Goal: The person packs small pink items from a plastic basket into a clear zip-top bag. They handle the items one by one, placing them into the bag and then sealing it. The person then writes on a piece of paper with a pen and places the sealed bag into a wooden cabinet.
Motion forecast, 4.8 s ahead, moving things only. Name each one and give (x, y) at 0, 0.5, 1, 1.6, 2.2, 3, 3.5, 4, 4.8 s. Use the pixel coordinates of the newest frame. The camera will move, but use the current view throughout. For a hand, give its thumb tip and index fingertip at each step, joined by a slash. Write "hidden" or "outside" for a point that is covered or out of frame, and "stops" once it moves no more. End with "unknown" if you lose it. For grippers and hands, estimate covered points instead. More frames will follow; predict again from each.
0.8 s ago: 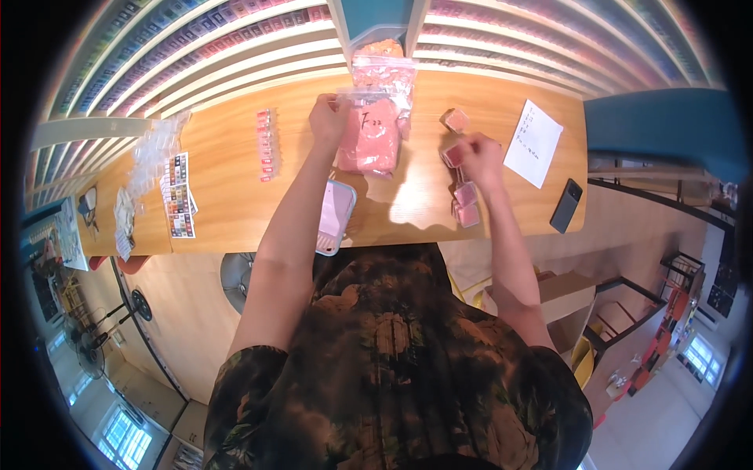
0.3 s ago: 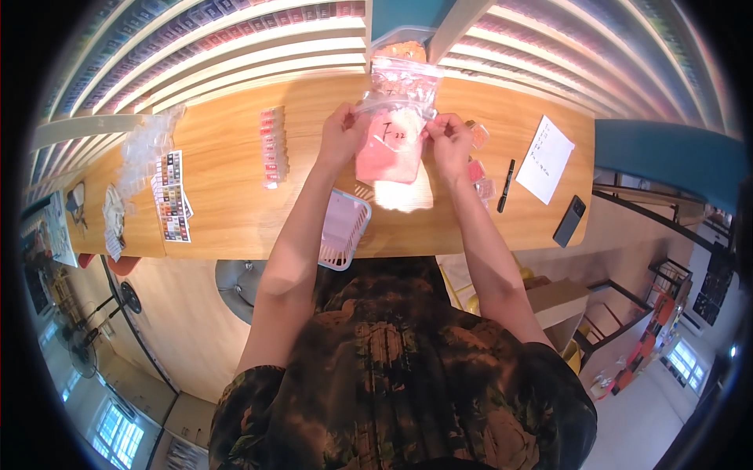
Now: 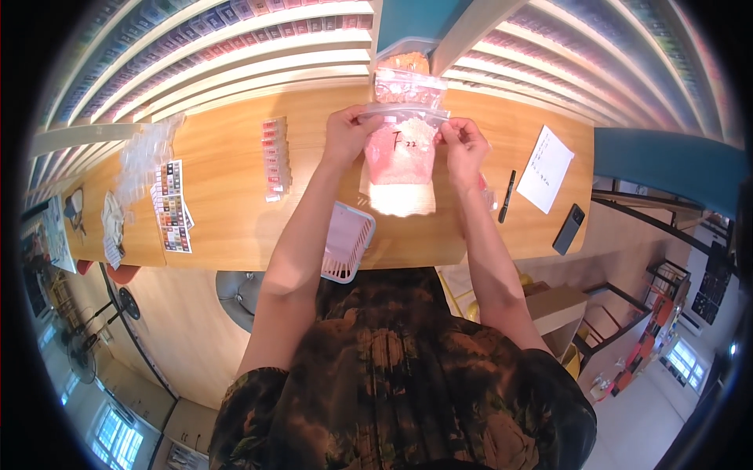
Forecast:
zip bag of pink beads marked F22: (401, 147) (402, 134) (402, 138) (407, 170) (401, 186) (401, 157) (357, 309) (377, 407) outside
zip bag of pale peach beads: (408, 90) (408, 90) (411, 97) (411, 141) (396, 156) (361, 234) (333, 299) hidden hidden
zip bag of orange beads: (404, 61) (404, 61) (404, 61) (394, 81) (383, 130) (330, 193) (282, 259) (326, 406) outside
left hand: (381, 120)/(380, 113) (387, 102)/(387, 93) (390, 102)/(387, 96) (396, 150)/(395, 130) (382, 166)/(386, 161) (335, 166)/(327, 153) (241, 253)/(281, 222) (303, 388)/(319, 349) (371, 468)/(353, 469)
right hand: (444, 123)/(445, 121) (443, 96)/(439, 89) (441, 96)/(441, 90) (408, 51)/(404, 45) (408, 155)/(408, 148) (419, 139)/(417, 126) (382, 312)/(352, 304) (340, 447)/(338, 456) outside

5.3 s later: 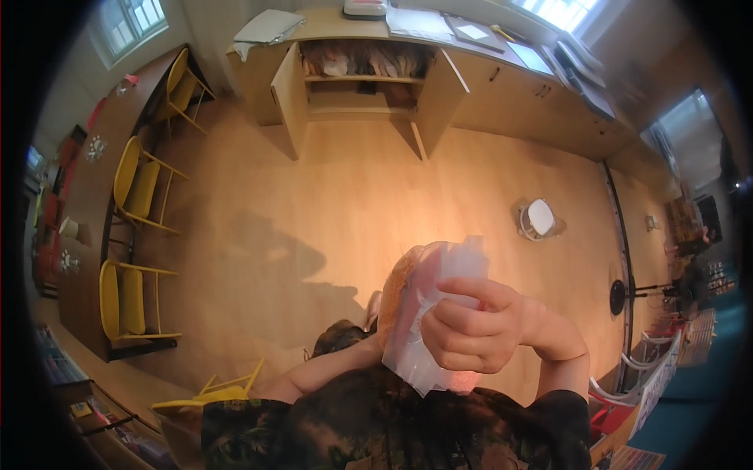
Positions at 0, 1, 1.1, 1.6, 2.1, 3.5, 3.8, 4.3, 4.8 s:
zip bag of pink beads marked F22: (441, 335) (412, 15) (410, 21) (401, 64) (406, 68) hidden hidden hidden hidden
zip bag of orange beads: (402, 300) (395, 26) (395, 33) (393, 73) (398, 86) hidden hidden hidden hidden
zip bag of coral red beads: hidden (405, 21) (404, 28) (399, 66) (401, 81) (386, 44) hidden hidden hidden
left hand: (417, 291)/(447, 292) (384, 27)/(402, 28) (386, 34)/(401, 37) (382, 75)/(386, 82) (393, 75)/(388, 68) (377, 27)/(379, 28) (376, 30)/(378, 31) (379, 36)/(380, 37) (397, 48)/(398, 48)
right hand: (444, 326)/(442, 328) (432, 14)/(448, 6) (442, 19)/(441, 26) (406, 66)/(411, 69) (420, 81)/(422, 83) (402, 31)/(404, 30) (404, 26)/(407, 25) (406, 33)/(410, 31) (410, 35)/(414, 34)

